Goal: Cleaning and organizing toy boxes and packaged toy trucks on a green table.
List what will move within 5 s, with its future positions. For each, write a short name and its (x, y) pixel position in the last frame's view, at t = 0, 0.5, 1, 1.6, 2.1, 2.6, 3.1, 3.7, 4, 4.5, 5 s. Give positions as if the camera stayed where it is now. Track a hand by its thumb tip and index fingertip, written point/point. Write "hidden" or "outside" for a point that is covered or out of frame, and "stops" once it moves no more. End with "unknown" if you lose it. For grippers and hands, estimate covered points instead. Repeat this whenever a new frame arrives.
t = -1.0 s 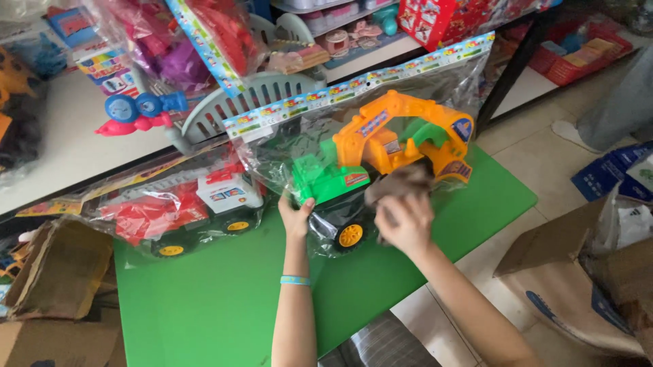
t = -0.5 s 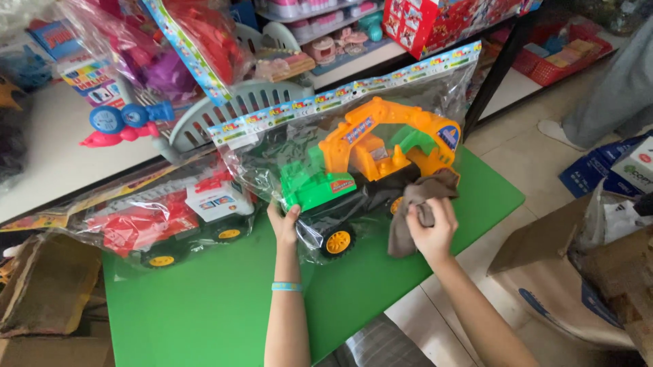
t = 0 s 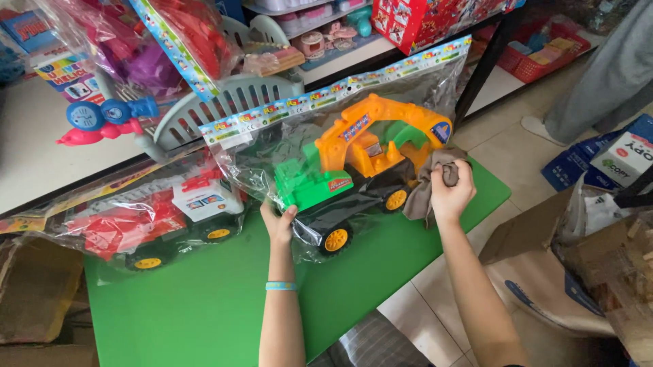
bagged orange and green toy excavator: (359, 170) (363, 171) (356, 158) (421, 173) (426, 191) (416, 166) (415, 150) (425, 157) (430, 166) (393, 155) (389, 159)
brown cleaning cloth: (431, 181) (432, 156) (385, 263) (475, 256) (515, 274) (493, 247) (500, 228) (508, 232) (508, 213) (445, 198) (353, 187)
left hand: (294, 208)/(278, 184) (303, 210)/(287, 183) (327, 206)/(294, 190) (404, 270)/(396, 223) (444, 268)/(443, 239) (448, 250)/(446, 217) (323, 112)/(317, 104) (326, 158)/(330, 142) (342, 217)/(343, 192) (339, 204)/(300, 164) (332, 197)/(319, 171)
right hand: (438, 165)/(451, 161) (440, 137)/(450, 129) (381, 245)/(388, 228) (445, 236)/(460, 204) (547, 237)/(554, 236) (475, 217)/(507, 194) (477, 210)/(514, 190) (509, 187)/(527, 178) (508, 171)/(523, 159) (458, 172)/(474, 163) (339, 209)/(335, 188)

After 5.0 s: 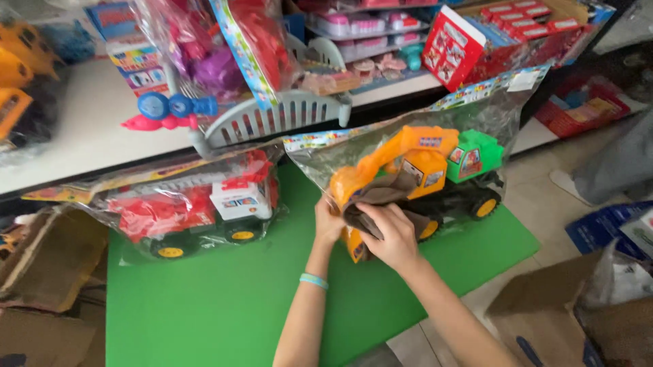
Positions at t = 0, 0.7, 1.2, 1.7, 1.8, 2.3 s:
bagged orange and green toy excavator: (416, 181) (416, 180) (410, 177) (409, 169) (406, 169) (411, 175)
brown cleaning cloth: (383, 202) (399, 198) (385, 202) (381, 225) (405, 215) (394, 204)
left hand: (355, 210)/(346, 184) (354, 209)/(344, 188) (348, 204)/(338, 185) (345, 196)/(335, 183) (344, 197)/(333, 182) (362, 219)/(341, 176)
right hand: (365, 222)/(366, 200) (362, 204)/(366, 195) (358, 216)/(360, 207) (366, 244)/(365, 236) (376, 226)/(378, 218) (385, 167)/(390, 160)

